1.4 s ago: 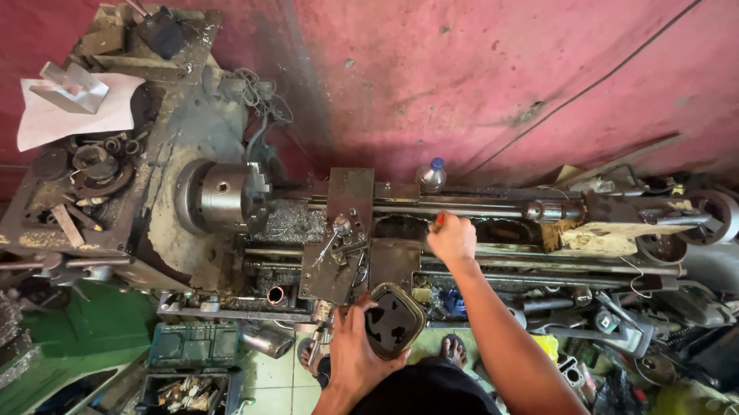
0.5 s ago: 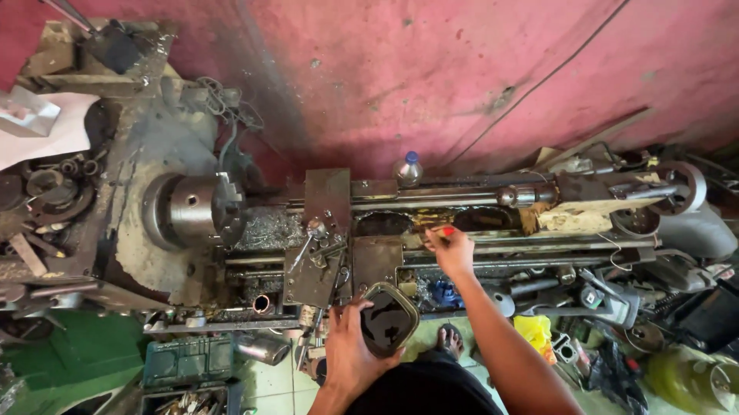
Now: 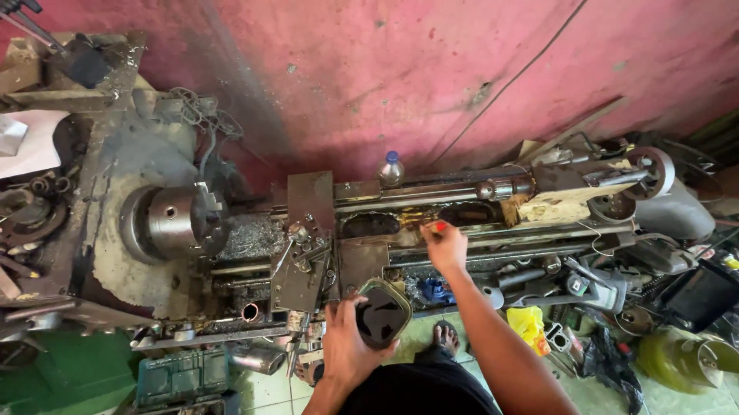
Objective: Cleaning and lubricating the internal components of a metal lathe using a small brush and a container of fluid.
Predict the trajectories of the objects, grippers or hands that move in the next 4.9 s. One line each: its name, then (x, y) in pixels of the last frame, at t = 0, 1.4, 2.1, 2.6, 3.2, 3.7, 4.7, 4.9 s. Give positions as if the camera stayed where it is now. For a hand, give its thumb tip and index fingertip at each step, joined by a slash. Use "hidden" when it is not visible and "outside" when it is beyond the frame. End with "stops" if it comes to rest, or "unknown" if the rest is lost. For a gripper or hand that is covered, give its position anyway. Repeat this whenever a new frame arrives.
left hand: (394, 343)/(362, 301) (412, 340)/(379, 305) (410, 341)/(379, 310) (417, 343)/(382, 309) (416, 347)/(382, 313) (412, 342)/(380, 309) (407, 337)/(372, 308) (403, 341)/(367, 310)
right hand: (424, 227)/(423, 230) (482, 220)/(482, 225) (464, 231)/(466, 239) (451, 249)/(443, 247) (497, 225)/(497, 224) (498, 228)/(494, 230) (460, 242)/(453, 244) (429, 234)/(425, 234)

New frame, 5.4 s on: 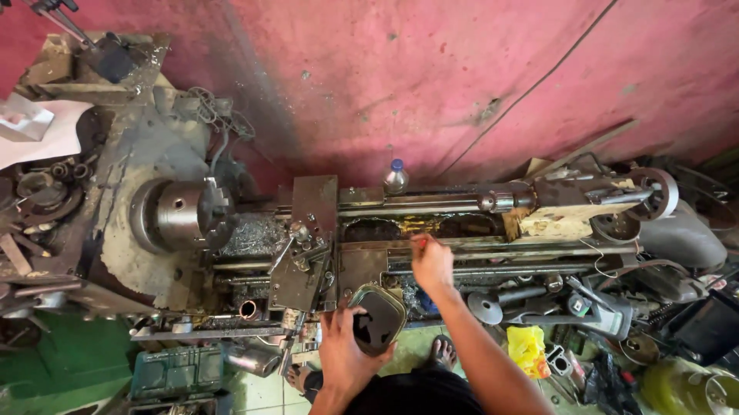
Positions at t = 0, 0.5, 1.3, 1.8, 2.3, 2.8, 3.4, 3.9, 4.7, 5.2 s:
left hand: (394, 347)/(361, 313) (383, 350)/(350, 320) (377, 337)/(346, 309) (379, 335)/(349, 305) (385, 335)/(356, 305) (392, 337)/(363, 305) (387, 338)/(356, 307) (377, 342)/(345, 312) stops
right hand: (418, 247)/(412, 244) (467, 248)/(461, 242) (487, 268)/(484, 264) (439, 266)/(441, 262) (461, 270)/(459, 263) (504, 265)/(501, 258) (424, 260)/(424, 257) (475, 261)/(458, 253) (431, 234)/(428, 230) (456, 240)/(458, 233)

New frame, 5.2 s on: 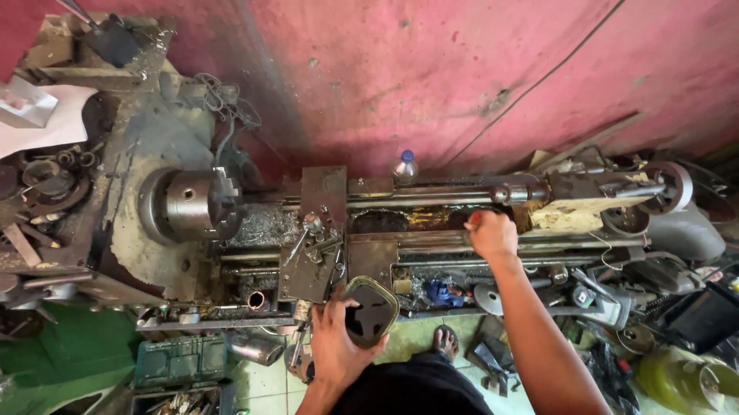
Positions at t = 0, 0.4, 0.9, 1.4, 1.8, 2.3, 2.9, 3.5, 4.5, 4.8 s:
left hand: (387, 336)/(355, 306) (394, 336)/(362, 304) (392, 338)/(359, 306) (392, 340)/(361, 306) (395, 337)/(365, 305) (398, 338)/(368, 305) (399, 336)/(368, 304) (417, 329)/(383, 299) (450, 337)/(405, 311) (426, 321)/(382, 290)
right hand: (468, 232)/(470, 225) (436, 235)/(435, 233) (420, 227)/(424, 229) (460, 233)/(462, 233) (536, 250)/(525, 235) (500, 233)/(504, 234) (474, 238)/(476, 236) (516, 244)/(505, 236) (498, 241)/(495, 243) (450, 233)/(451, 235)

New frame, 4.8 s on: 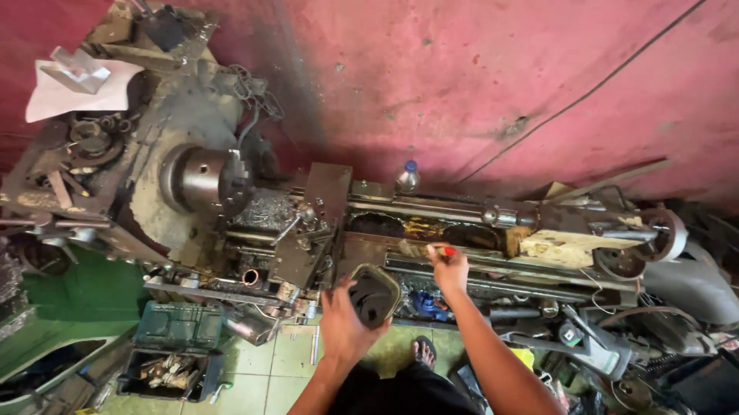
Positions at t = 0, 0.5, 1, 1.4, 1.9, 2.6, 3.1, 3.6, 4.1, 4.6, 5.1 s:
left hand: (386, 322)/(351, 287) (379, 287)/(352, 255) (380, 282)/(353, 247) (378, 289)/(353, 244) (362, 304)/(332, 261) (343, 320)/(316, 274) (334, 318)/(309, 271) (341, 318)/(316, 271) (341, 320)/(319, 273) (347, 321)/(325, 275) (351, 322)/(331, 275)
right hand: (429, 247)/(431, 249) (473, 252)/(474, 256) (428, 251)/(432, 253) (423, 253)/(424, 256) (444, 253)/(442, 254) (450, 243)/(448, 243) (424, 246)/(427, 252) (433, 250)/(432, 248) (491, 252)/(487, 257) (406, 244)/(406, 242) (477, 262)/(470, 253)

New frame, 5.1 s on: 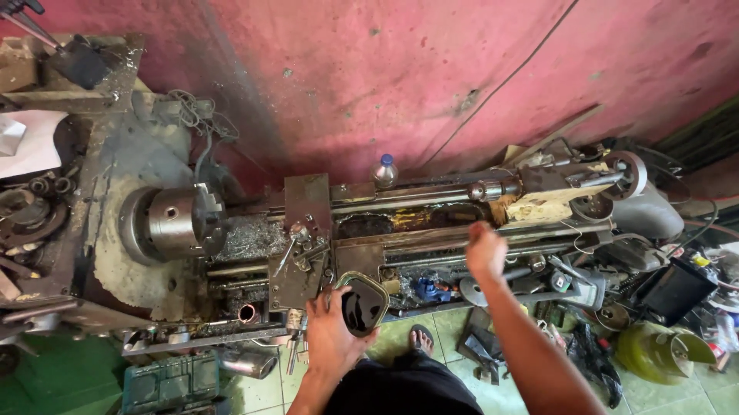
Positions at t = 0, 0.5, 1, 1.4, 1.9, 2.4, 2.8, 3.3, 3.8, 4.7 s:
left hand: (379, 331)/(346, 289) (388, 326)/(355, 285) (384, 326)/(349, 288) (374, 326)/(338, 290) (374, 323)/(338, 286) (369, 326)/(333, 288) (364, 330)/(326, 293) (363, 332)/(327, 293) (367, 332)/(332, 294) (369, 330)/(332, 291)
right hand: (480, 239)/(471, 231) (438, 236)/(435, 240) (413, 228)/(411, 229) (451, 231)/(448, 229) (430, 232)/(425, 230) (364, 230)/(364, 233) (389, 216)/(394, 221) (371, 219)/(380, 224) (359, 230)/(357, 232) (395, 224)/(397, 224)

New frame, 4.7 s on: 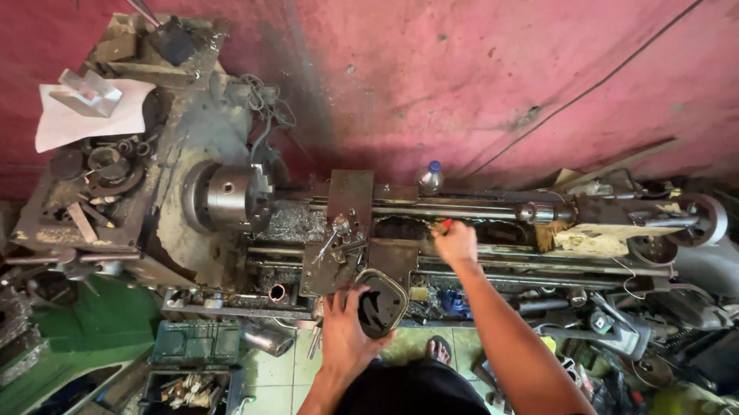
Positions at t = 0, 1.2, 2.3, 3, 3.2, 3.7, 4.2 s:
left hand: (395, 332)/(365, 287) (426, 334)/(398, 286) (440, 328)/(406, 290) (453, 337)/(422, 299) (451, 338)/(418, 301) (444, 333)/(412, 293) (439, 327)/(409, 285)
right hand: (435, 232)/(437, 233) (475, 269)/(471, 270) (454, 264)/(451, 265) (449, 250)/(446, 253) (459, 257)/(450, 258) (452, 247)/(452, 247) (519, 260)/(515, 251)

